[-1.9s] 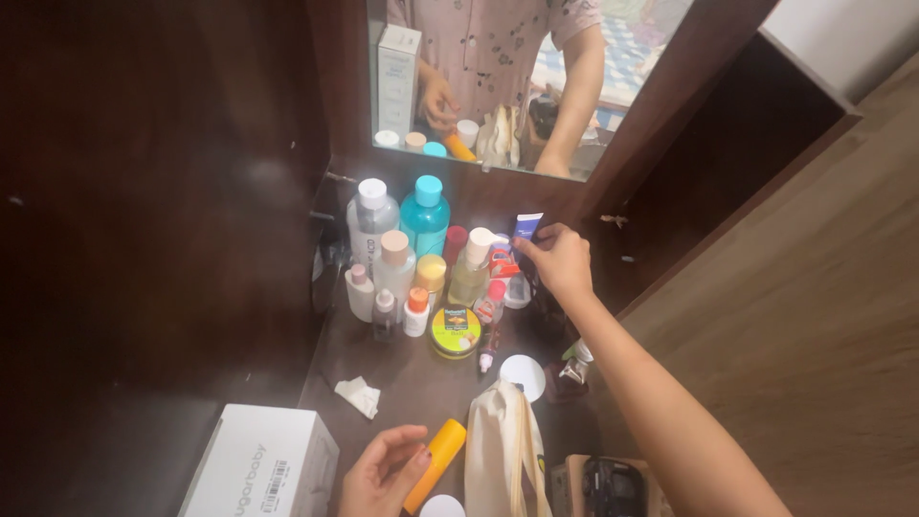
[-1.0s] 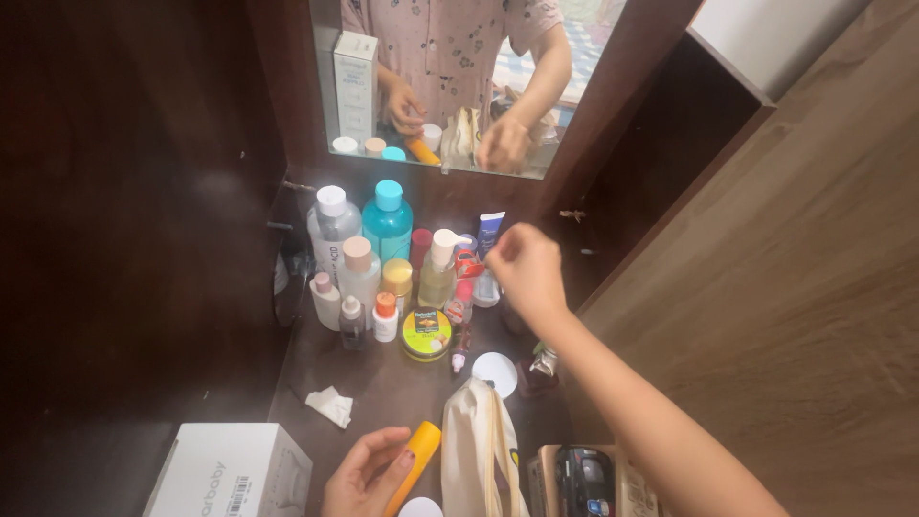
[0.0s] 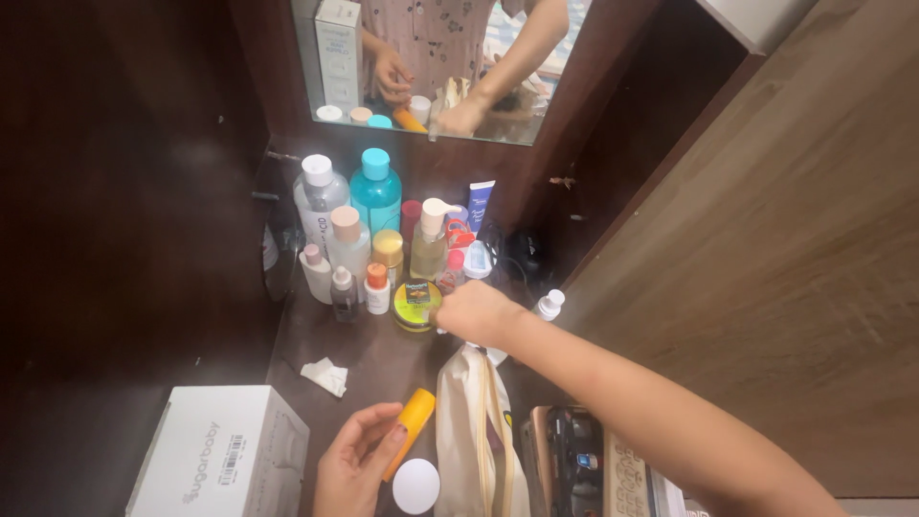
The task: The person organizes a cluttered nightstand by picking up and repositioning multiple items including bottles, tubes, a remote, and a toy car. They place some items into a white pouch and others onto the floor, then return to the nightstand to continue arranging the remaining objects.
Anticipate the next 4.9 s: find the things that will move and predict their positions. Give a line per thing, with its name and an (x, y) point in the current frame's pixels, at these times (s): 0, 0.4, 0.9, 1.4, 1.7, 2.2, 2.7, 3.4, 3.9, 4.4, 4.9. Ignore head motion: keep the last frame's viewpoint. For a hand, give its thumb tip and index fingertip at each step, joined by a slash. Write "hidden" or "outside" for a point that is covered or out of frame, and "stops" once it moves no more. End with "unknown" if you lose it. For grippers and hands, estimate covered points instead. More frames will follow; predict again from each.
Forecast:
small brown bottle with white cap: (441, 319) (428, 286) (415, 252) (423, 269) (467, 262) (459, 271) (460, 277) (457, 289) stops
wide white cream jar: (495, 353) (495, 353) (495, 353) (495, 353) (495, 353) (495, 353) (495, 353) (495, 353) (465, 340) (450, 333) (375, 332)
small white-lidded jar: (415, 485) (415, 485) (415, 485) (415, 485) (415, 485) (415, 485) (415, 485) (415, 485) (403, 487) (398, 493) (391, 494)
left hand: (400, 435)/(397, 411) (404, 428)/(402, 406) (383, 297)/(393, 264) (361, 285)/(404, 271) (359, 310)/(396, 295) (360, 324)/(393, 307) (350, 343)/(379, 325) (421, 451)/(419, 406) outside/(409, 447) outside/(401, 459) (403, 516)/(391, 465)
right hand: (455, 323)/(459, 322) (441, 291)/(430, 276) (424, 241)/(422, 228) (433, 264)/(427, 251) (472, 259)/(478, 250) (471, 269)/(475, 261) (471, 271)/(475, 264) (513, 316)/(505, 291) (483, 346)/(449, 321) (481, 357)/(444, 318) (399, 357)/(361, 291)

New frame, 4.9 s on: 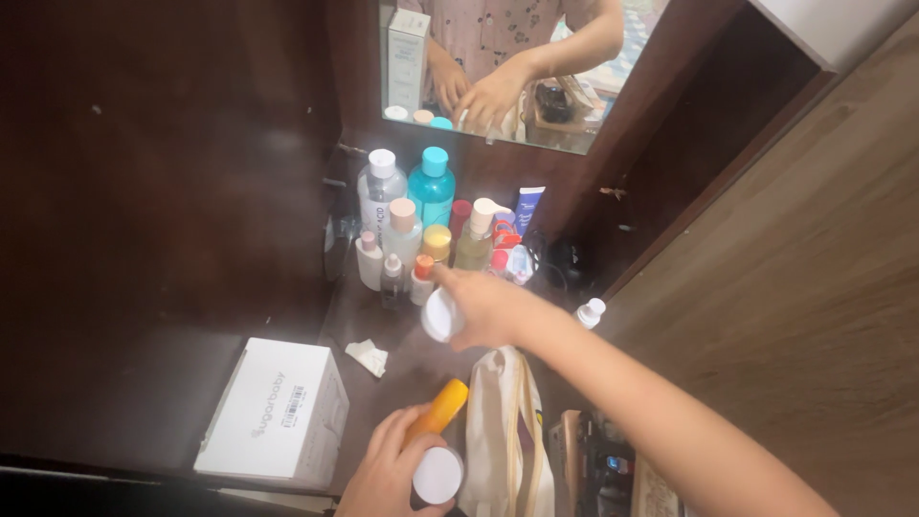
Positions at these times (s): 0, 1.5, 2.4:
wide white cream jar: (441, 316) (359, 329) (337, 313)
small white-lidded jar: (437, 475) (426, 474) (418, 443)
left hand: (443, 498)/(438, 447) (440, 487)/(428, 445) (444, 469)/(420, 408)
right hand: (458, 344)/(430, 273) (384, 345)/(381, 333) (395, 315)/(395, 301)

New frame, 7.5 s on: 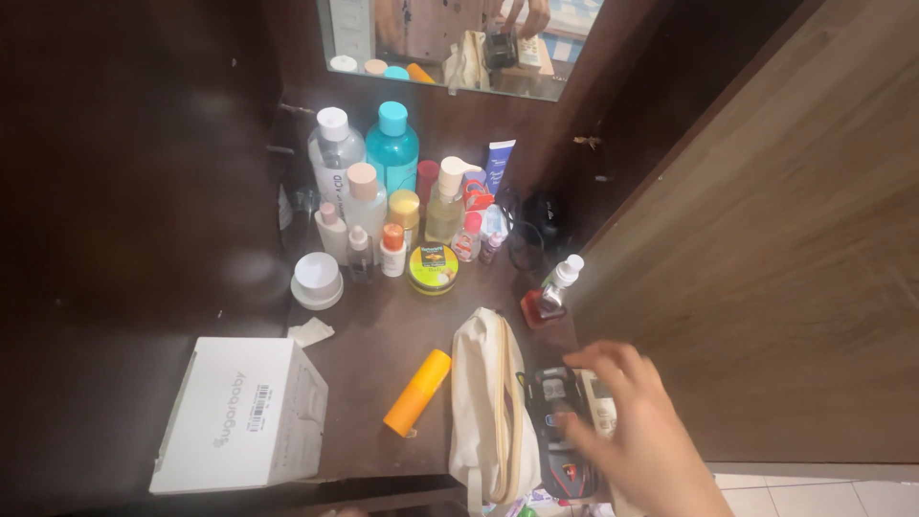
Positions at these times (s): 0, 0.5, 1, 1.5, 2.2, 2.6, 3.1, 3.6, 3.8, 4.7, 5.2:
black toy police car: (563, 424) (551, 408) (608, 392) (672, 424) (664, 412) (694, 421) (673, 427) (633, 425) (637, 427) (622, 432) (622, 432)
orange cylindrical bottle: (416, 392) (416, 392) (416, 392) (416, 392) (410, 365) (404, 382) (399, 387) (402, 386) (401, 385) (473, 325) (469, 327)
right hand: (556, 421)/(571, 367) (527, 474)/(557, 378) (607, 437)/(653, 383) (659, 455)/(713, 416) (657, 440)/(701, 411) (677, 458)/(726, 419) (663, 460)/(711, 437) (610, 451)/(656, 436) (613, 450)/(678, 434) (617, 413)/(672, 391) (472, 367)/(477, 324)

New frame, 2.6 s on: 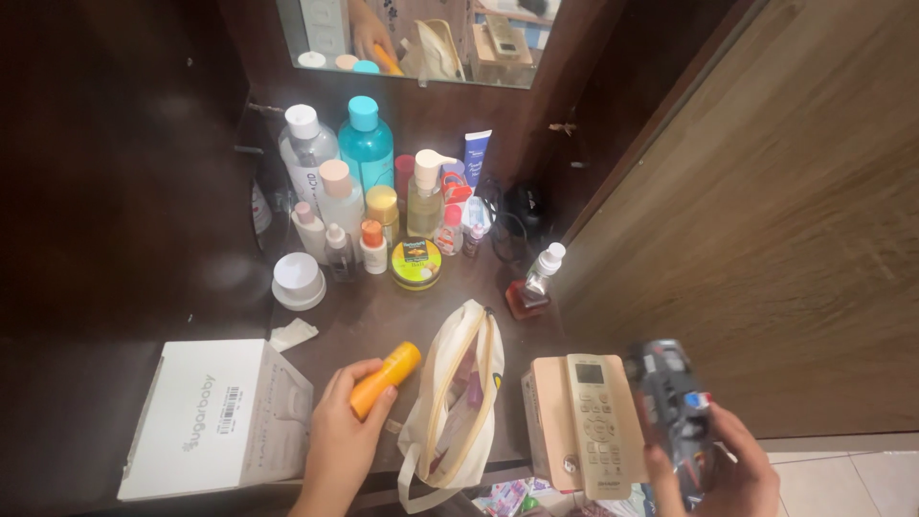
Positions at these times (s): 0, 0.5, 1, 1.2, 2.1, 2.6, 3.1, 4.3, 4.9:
black toy police car: (675, 412) (655, 419) (617, 419) (621, 421) (606, 417) stops
cream zippered pouch: (455, 396) (455, 396) (455, 396) (455, 396) (455, 396) (455, 396) (455, 396) (439, 398) (435, 379)
orange cylindrical bottle: (382, 381) (374, 385) (377, 384) (376, 384) (443, 314) (439, 314) (488, 274) (490, 232) (435, 254)
left hand: (390, 390)/(375, 365) (394, 394)/(376, 359) (396, 391)/(378, 356) (397, 392)/(378, 356) (415, 286)/(463, 281) (408, 284)/(457, 259) (372, 337)/(396, 300) (417, 415)/(429, 381) (414, 406)/(422, 371)
right hand: (655, 448)/(701, 409) (640, 451)/(685, 427) (588, 444)/(632, 427) (590, 442)/(653, 424) (582, 403)/(633, 379) (441, 362)/(448, 320) (502, 306)/(469, 293) (476, 234)/(475, 226) (432, 265)/(435, 230)

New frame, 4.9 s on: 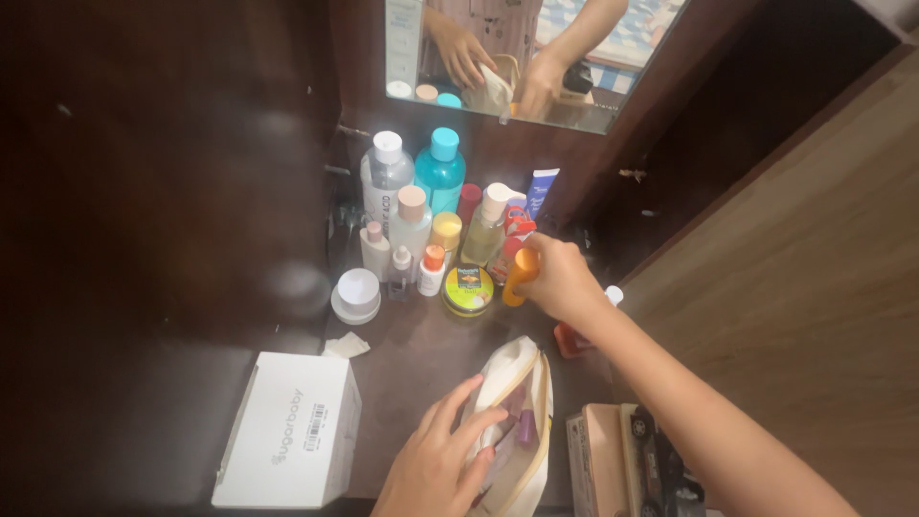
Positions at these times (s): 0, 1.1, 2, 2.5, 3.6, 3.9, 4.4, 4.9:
cream zippered pouch: (510, 424) (521, 429) (523, 427) (513, 408) (452, 406) stops
orange cylindrical bottle: (520, 277) (433, 309) (431, 294) (395, 264) stops
crumpled white tissue: (345, 346) (345, 346) (345, 346) (345, 346) hidden hidden (361, 319) (360, 306)
white Sugarbaby box: (290, 429) (290, 429) (290, 429) (290, 429) (290, 429) (296, 396) (283, 373) (292, 334)
left hand: (486, 454)/(499, 416) (495, 455)/(478, 388) (510, 460)/(485, 388) (478, 440)/(472, 381) outside (368, 472)/(312, 475) (386, 465)/(277, 444) (377, 451)/(289, 397)
right hand: (516, 290)/(523, 250) (440, 316)/(428, 284) (436, 301)/(432, 261) (553, 348)/(526, 336) (363, 351)/(348, 345) (371, 331)/(367, 324) (362, 317)/(358, 316) (363, 303)/(360, 297)

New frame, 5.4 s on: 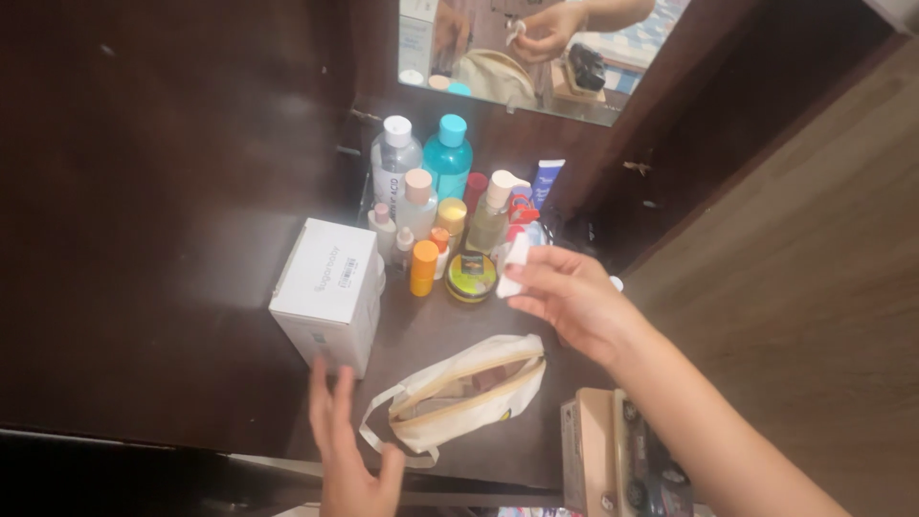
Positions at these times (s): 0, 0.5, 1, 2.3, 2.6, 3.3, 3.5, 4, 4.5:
crumpled white tissue: (513, 267) (550, 321) (543, 347) outside outside outside hidden outside outside
left hand: (382, 444)/(334, 368) (522, 323)/(508, 268) (500, 333)/(496, 301) outside outside outside outside outside outside
right hand: (518, 270)/(510, 261) (543, 316)/(528, 300) (550, 323)/(528, 309) outside outside outside outside outside outside

